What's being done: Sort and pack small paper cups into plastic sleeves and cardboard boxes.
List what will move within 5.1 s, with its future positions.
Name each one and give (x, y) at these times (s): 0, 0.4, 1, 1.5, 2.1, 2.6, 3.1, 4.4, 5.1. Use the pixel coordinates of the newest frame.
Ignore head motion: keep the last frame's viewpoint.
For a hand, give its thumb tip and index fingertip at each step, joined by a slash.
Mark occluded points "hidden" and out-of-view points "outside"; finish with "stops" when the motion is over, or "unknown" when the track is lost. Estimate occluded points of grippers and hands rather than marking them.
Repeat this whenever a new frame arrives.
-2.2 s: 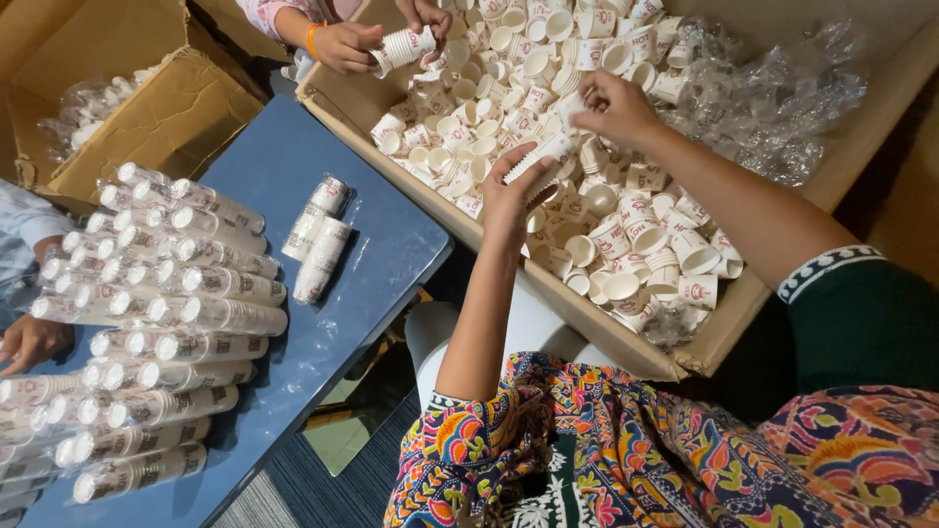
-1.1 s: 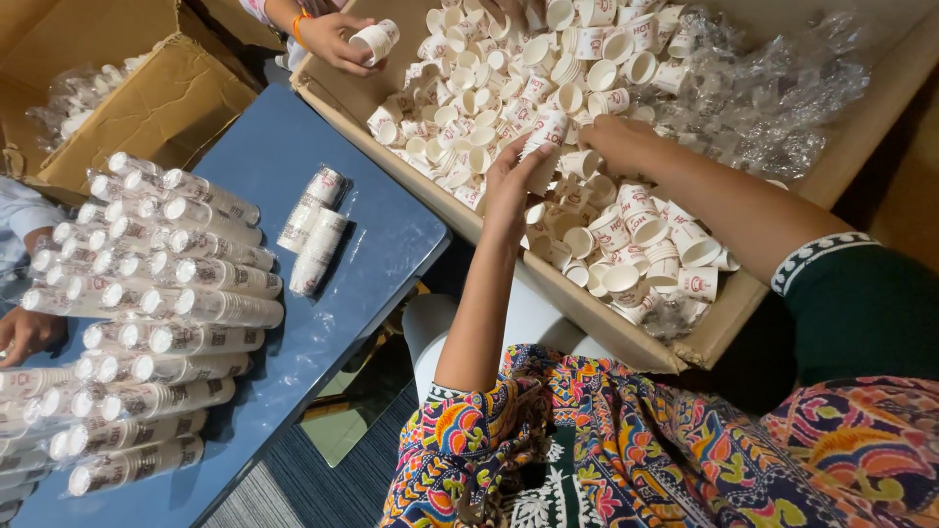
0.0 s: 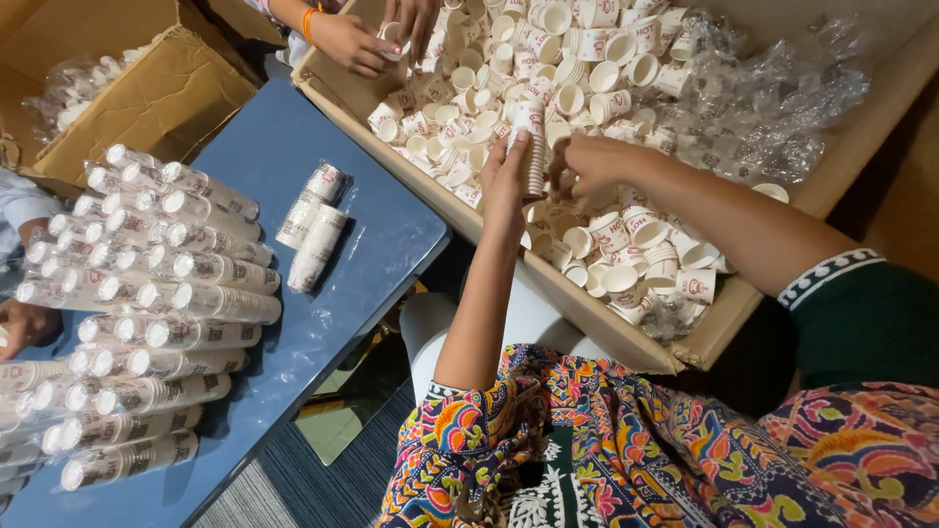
stack of white paper cups: (530, 147) (534, 148) (547, 149) (542, 150) (547, 154) (541, 146) (557, 152) stops
left hand: (521, 132)/(529, 129) (526, 133)/(533, 131) (544, 142)/(546, 136) (532, 132)/(545, 138) (535, 139)/(544, 141) (524, 135)/(536, 133) (535, 138)/(550, 135) (537, 141)/(548, 132) (554, 140)/(566, 136)
right hand: (575, 185)/(555, 173) (562, 181)/(570, 158) (574, 98)/(572, 105) (595, 183)/(569, 169) (575, 98)/(576, 100) (564, 136)/(552, 119) (576, 120)/(583, 116) (583, 90)/(587, 98) (579, 112)/(577, 102)

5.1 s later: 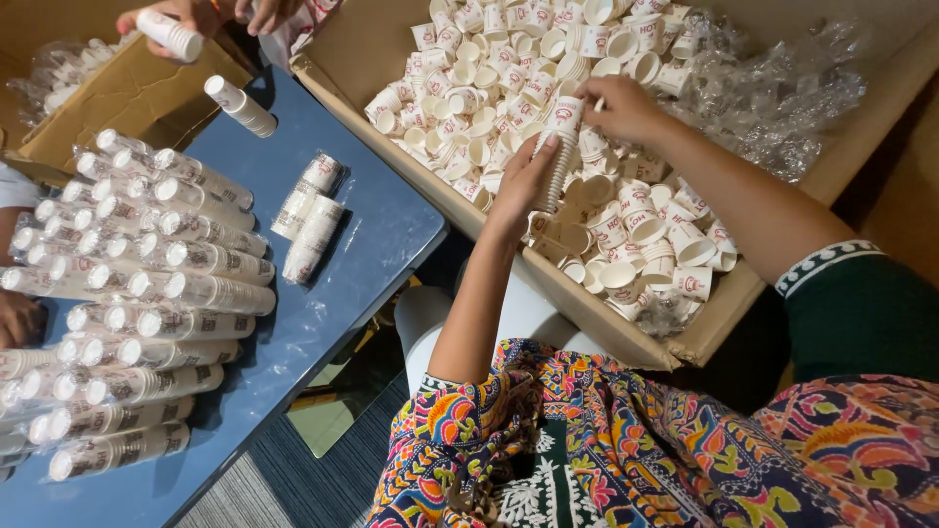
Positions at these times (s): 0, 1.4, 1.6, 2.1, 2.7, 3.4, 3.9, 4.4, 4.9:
stack of white paper cups: (556, 154) (568, 140) (562, 136) (574, 145) (575, 152) (475, 101) (336, 213) (325, 234) (161, 314)
clear plastic sleeve: hidden hidden hidden hidden hidden hidden hidden (683, 136) (630, 98)
left hand: (555, 138)/(565, 134) (547, 129)/(556, 120) (543, 127)/(555, 116) (557, 130)/(565, 117) (578, 124)/(583, 115) (556, 133)/(524, 97) (382, 231)/(333, 234) (395, 229)/(347, 235) (407, 232)/(351, 234)
right hand: (578, 110)/(576, 100) (607, 172)/(592, 149) (601, 158)/(588, 136) (580, 75)/(571, 96) (581, 90)/(575, 112) (627, 40)/(613, 51) (755, 8)/outside (685, 162)/(693, 141) (632, 111)/(653, 99)

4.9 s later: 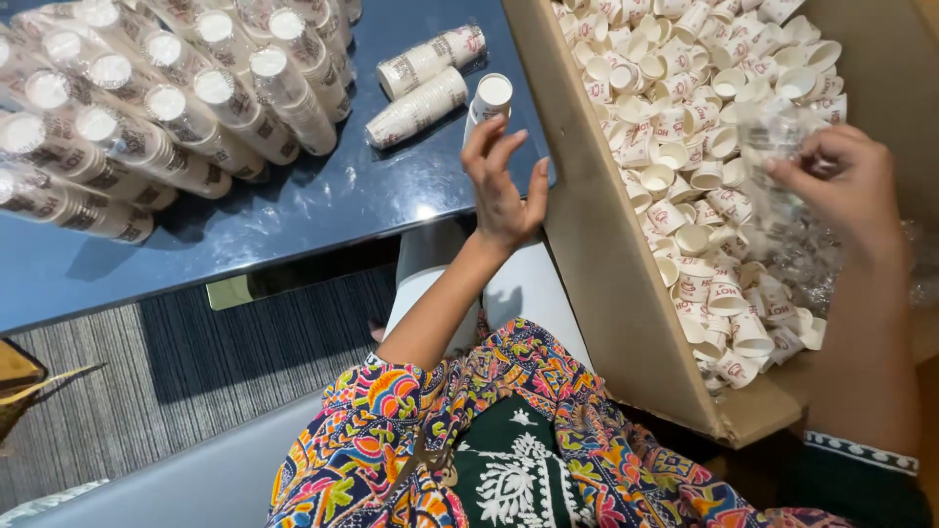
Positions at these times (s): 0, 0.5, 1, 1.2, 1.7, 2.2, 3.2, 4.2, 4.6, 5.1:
stack of white paper cups: (489, 111) (489, 111) (489, 111) (489, 111) (489, 111) (489, 111) (491, 126) (486, 208) (551, 235) (536, 146)
clear plastic sleeve: (778, 161) (559, 150) (578, 225) (447, 159) (556, 115) (593, 99) (503, 114) (503, 178) (534, 178) (520, 125)
left hand: (543, 162)/(507, 132) (528, 164)/(504, 116) (515, 150)/(512, 133) (499, 144)/(503, 124) (484, 120)/(479, 111) (480, 100)/(485, 113) (467, 130)/(456, 146) (491, 156)/(476, 143) (487, 155)/(457, 93) (546, 175)/(512, 106)
right hand: (772, 173)/(795, 174) (573, 178)/(600, 164) (604, 87)/(569, 101) (563, 107)/(529, 116) (548, 105)/(539, 102) (536, 88)/(525, 84) (515, 141)/(511, 131) (541, 142)/(537, 134) (567, 139)/(556, 133) (558, 142)/(587, 109)

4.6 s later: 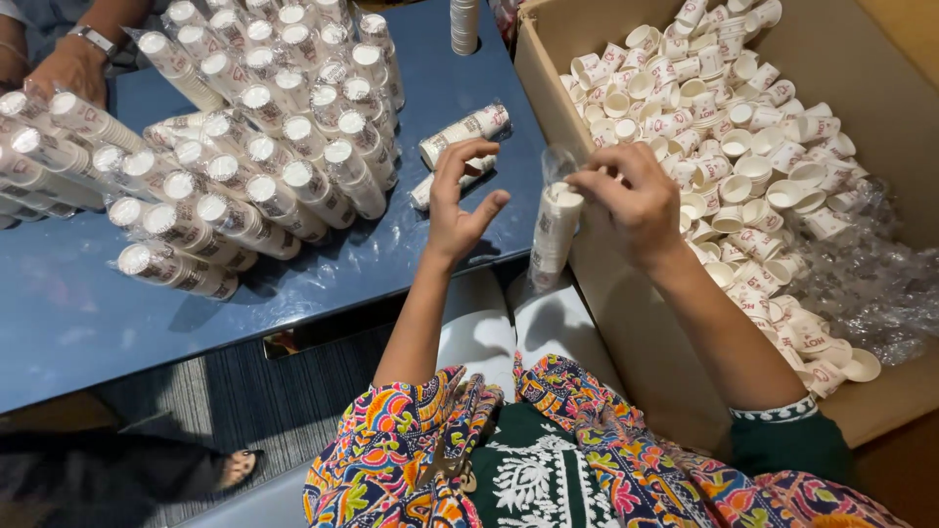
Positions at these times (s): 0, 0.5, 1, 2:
stack of white paper cups: (555, 232) (545, 190) (557, 209) (551, 207)
clear plastic sleeve: (555, 220) (545, 178) (559, 204) (552, 209)
left hand: (515, 199)/(493, 149) (566, 221)/(539, 162) (569, 234)/(556, 165) (545, 203)/(538, 202)
right hand: (583, 189)/(574, 184) (576, 191)/(600, 165) (560, 229)/(564, 202) (562, 234)/(561, 169)

